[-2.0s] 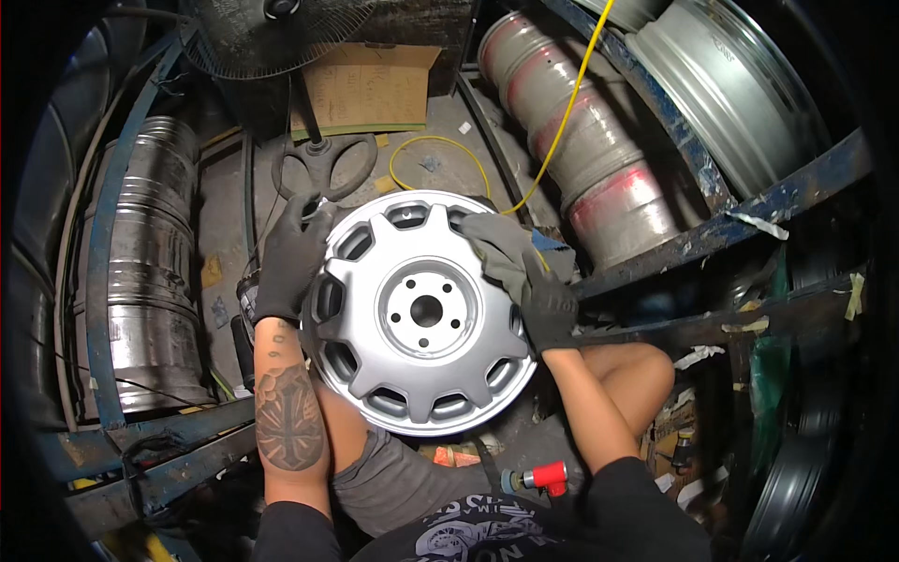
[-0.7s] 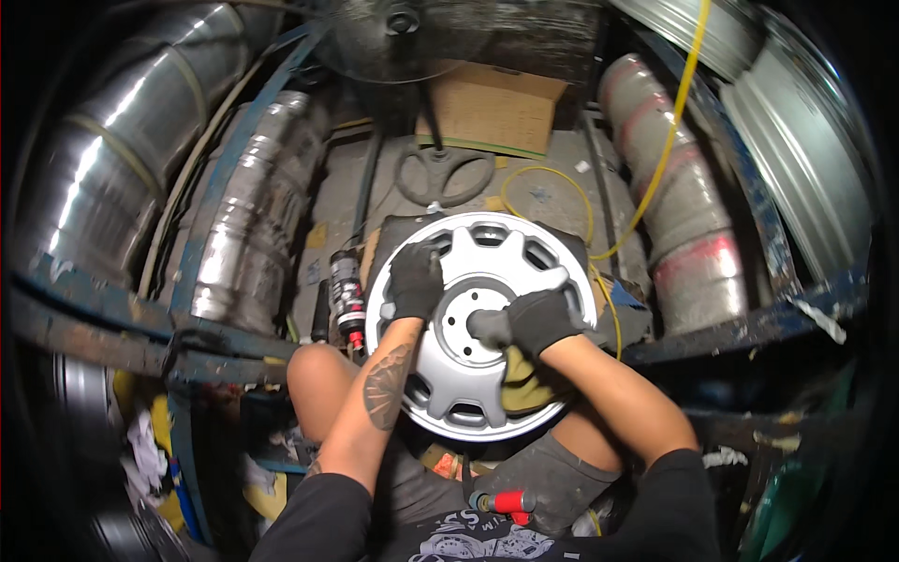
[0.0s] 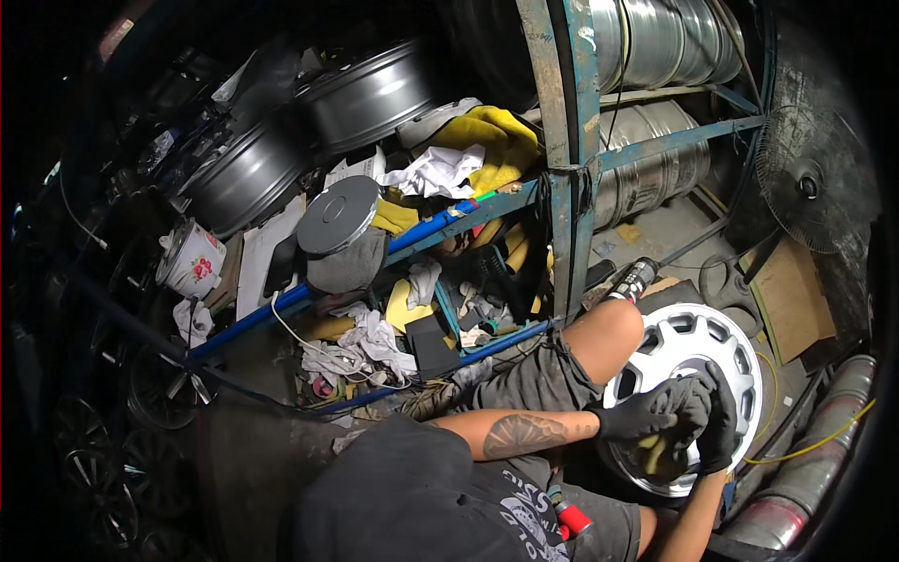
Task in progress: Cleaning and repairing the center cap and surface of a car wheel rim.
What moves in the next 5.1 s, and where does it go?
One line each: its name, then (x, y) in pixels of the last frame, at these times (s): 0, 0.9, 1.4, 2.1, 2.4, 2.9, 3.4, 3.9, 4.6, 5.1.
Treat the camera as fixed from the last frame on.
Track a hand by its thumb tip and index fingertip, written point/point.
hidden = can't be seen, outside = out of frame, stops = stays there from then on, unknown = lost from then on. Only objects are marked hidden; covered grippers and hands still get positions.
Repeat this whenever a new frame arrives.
grey and yellow cloth: (674, 429) (525, 405) stops
round silver center cap: (339, 215) (343, 198) (311, 189) (571, 282) (710, 339) (729, 362) (723, 361) (703, 358) (681, 343) (686, 383)
left hand: (674, 419)/(691, 388) (369, 219)/(345, 179) (303, 172)/(296, 180) (518, 218)/(538, 216) (708, 301)/(712, 277) (727, 317)/(723, 323) (715, 280)/(749, 316) (723, 309)/(729, 322) (720, 326)/(722, 351) (735, 360)/(725, 383)
right hand: (720, 389)/(711, 369) (665, 414)/(669, 408) (671, 420)/(677, 416) (652, 334)/(663, 291) (733, 358)/(741, 348) (761, 380)/(766, 365) (754, 389)/(749, 367) (726, 380)/(712, 362) (684, 388)/(695, 366) (681, 397)/(688, 384)

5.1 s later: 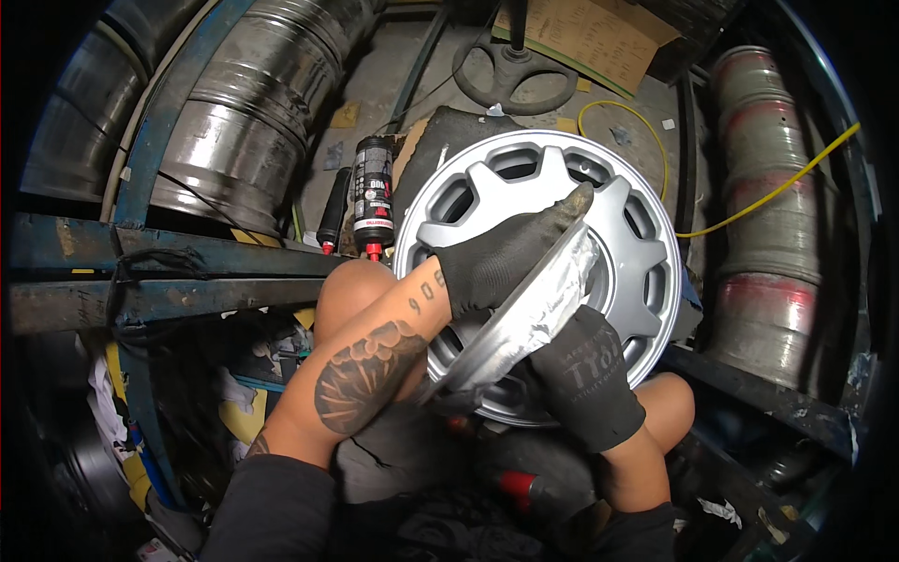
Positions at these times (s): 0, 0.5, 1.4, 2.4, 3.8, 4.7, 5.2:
round silver center cap: (517, 312) (514, 279) (512, 284) (429, 193) (479, 315) (502, 332) (503, 355)
thin metal knife: hidden hidden hidden hidden (665, 520) (531, 434) (554, 406)
right hand: (522, 354)/(518, 327) (509, 345)/(523, 324) (505, 349)/(509, 341) (545, 405)/(569, 381) (662, 555)/(671, 552) (525, 442)/(531, 418) (559, 397)/(536, 403)

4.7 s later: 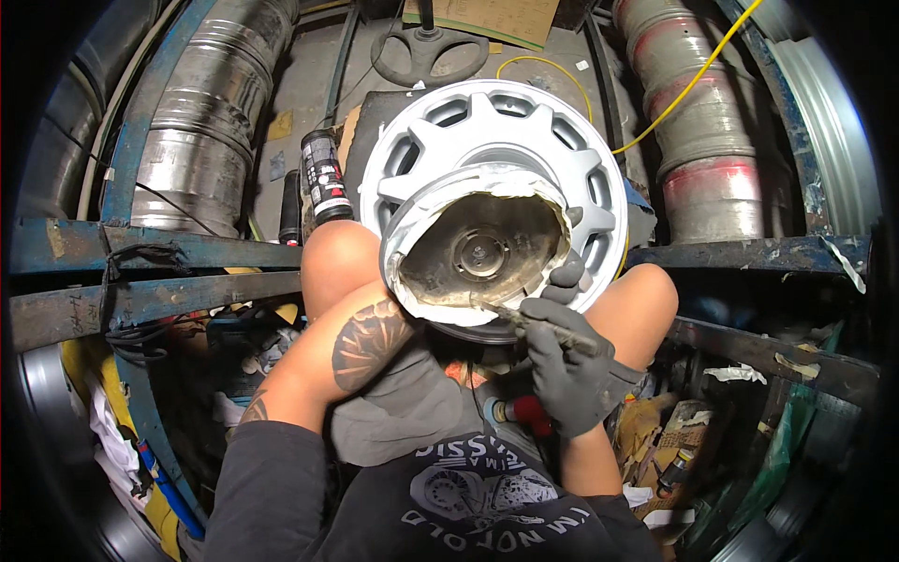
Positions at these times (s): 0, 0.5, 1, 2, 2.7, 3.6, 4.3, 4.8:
round silver center cap: (478, 250) (485, 265) (479, 256) (481, 250) (510, 268) (468, 432) (471, 440) (463, 457)
thin metal knife: (534, 323) (546, 300) (566, 339) (455, 313) (472, 330) (437, 437) (471, 439) (480, 452)
left hand: (469, 232)/(512, 244) (480, 245)/(528, 242) (539, 234)/(563, 228) (485, 278)/(506, 266) (514, 171)/(572, 204) (435, 398)/(440, 373) (437, 411)/(453, 400) (442, 475)/(446, 462)
right hand: (531, 332)/(528, 309) (548, 289)/(529, 305) (571, 284)/(545, 290) (476, 321)/(469, 299) (479, 342)/(486, 319) (427, 467)/(432, 455) (452, 468)/(462, 464) (463, 483)/(461, 457)

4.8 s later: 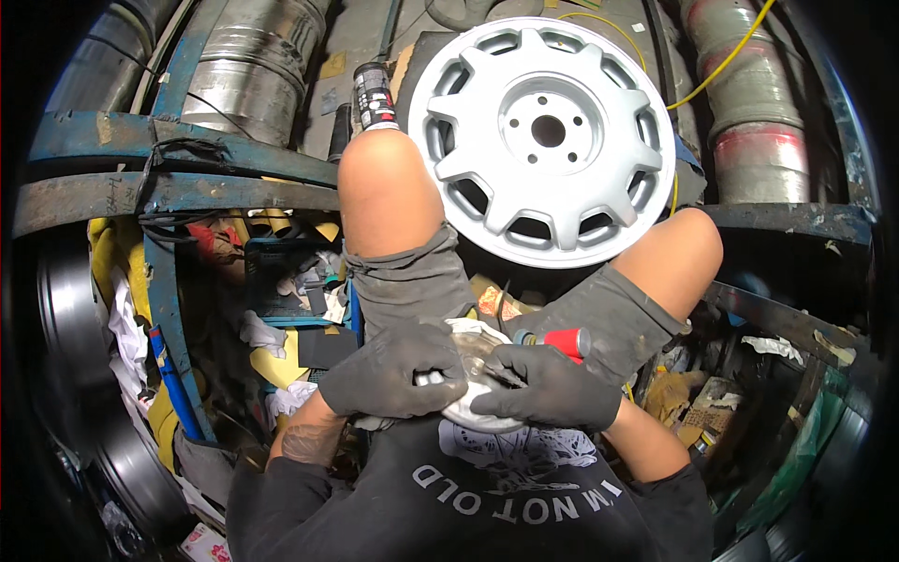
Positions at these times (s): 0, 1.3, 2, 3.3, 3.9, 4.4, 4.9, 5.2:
round silver center cap: (482, 375) (512, 399) (485, 402) (498, 390) (503, 403) (506, 404) (509, 369) (522, 359)
thin metal knife: (501, 374) hidden (700, 365) hidden hidden hidden hidden hidden
white masking tape strip: (433, 378) hidden hidden (474, 407) (501, 404) (486, 407) (505, 353) (519, 327)
left hand: (457, 391)/(463, 378) (471, 421)/(474, 413) (426, 410)/(421, 411) (474, 419)/(481, 401) (459, 439)/(461, 433) (437, 423)/(441, 429) (501, 335)/(508, 343) (513, 324)/(535, 324)
right hand: (478, 404)/(480, 378) (555, 436)/(530, 403) (692, 384)/(694, 376) (495, 430)/(497, 407) (515, 422)/(522, 422) (515, 429)/(519, 421) (539, 366)/(540, 351) (534, 360)/(543, 331)

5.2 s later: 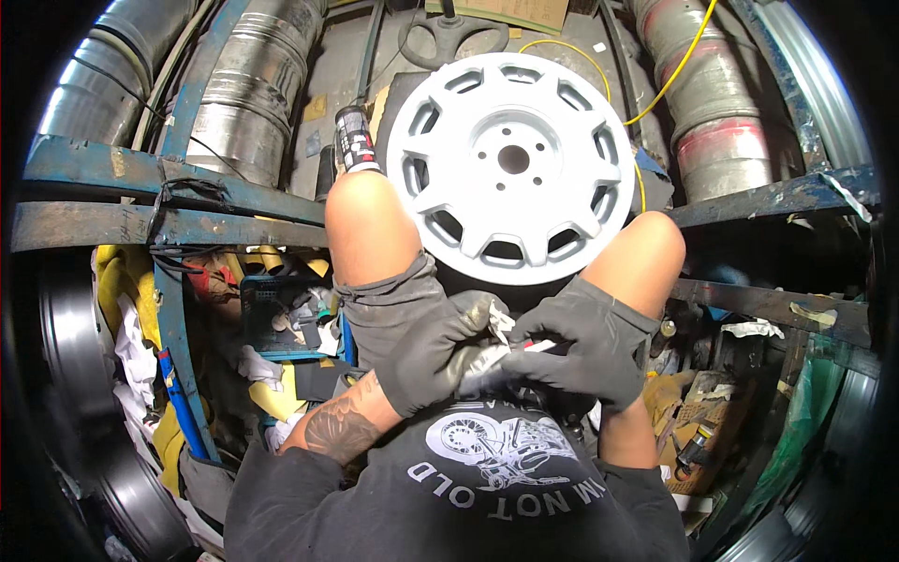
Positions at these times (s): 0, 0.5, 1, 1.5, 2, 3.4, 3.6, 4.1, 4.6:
round silver center cap: (499, 365) (513, 335) (512, 297) (483, 281) (509, 285) (500, 356) (488, 368) (481, 380) (507, 358)
white masking tape strip: (494, 337) (460, 298) (427, 244) (382, 204) (377, 236) (479, 316) (470, 330) (425, 313) (327, 290)
left hand: (488, 335)/(508, 334) (448, 262)/(440, 276) (388, 208)/(385, 231) (337, 170)/(348, 184) (325, 206)/(344, 203) (475, 307)/(478, 304) (462, 316)/(470, 315) (421, 275)/(432, 277) (267, 256)/(277, 243)
right hand: (509, 365)/(515, 338) (532, 342)/(531, 303) (553, 275)/(560, 244) (529, 257)/(539, 232) (560, 312)/(571, 267) (480, 368)/(508, 326) (474, 385)/(505, 346) (505, 399)/(506, 389) (504, 405)/(531, 365)

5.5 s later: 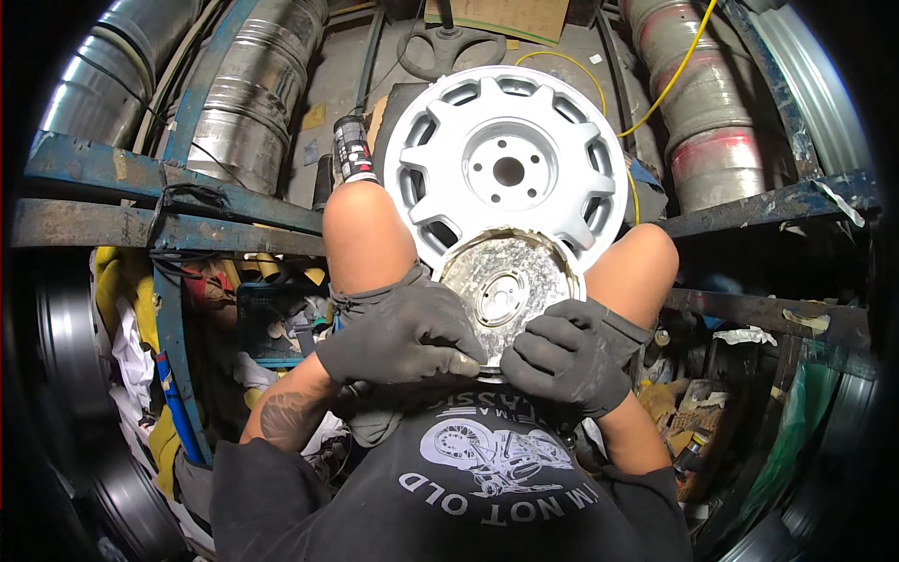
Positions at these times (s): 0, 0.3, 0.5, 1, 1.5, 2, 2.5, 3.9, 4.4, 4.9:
round silver center cap: (506, 299) (500, 305) (499, 313) (471, 359) (543, 263) (492, 263) (492, 274) (491, 286) (482, 283) (472, 276)
white masking tape strip: hidden hidden hidden (391, 240) (443, 314) (477, 327) hidden hidden hidden hidden
left hand: (471, 372)/(475, 357) (463, 372)/(471, 362) (467, 354)/(465, 350) (391, 226)/(413, 231) (445, 304)/(448, 271) (475, 298)/(463, 251) (478, 325)/(466, 265) (465, 340)/(479, 283) (459, 331)/(478, 279) (466, 325)/(486, 280)
right hand: (526, 363)/(511, 360) (523, 374)/(508, 376) (524, 379)/(509, 382) (501, 411)/(501, 413) (507, 339)/(507, 307) (490, 297)/(494, 260) (485, 305)/(475, 298) (486, 316)/(470, 298) (506, 306)/(494, 312) (519, 306)/(516, 327)

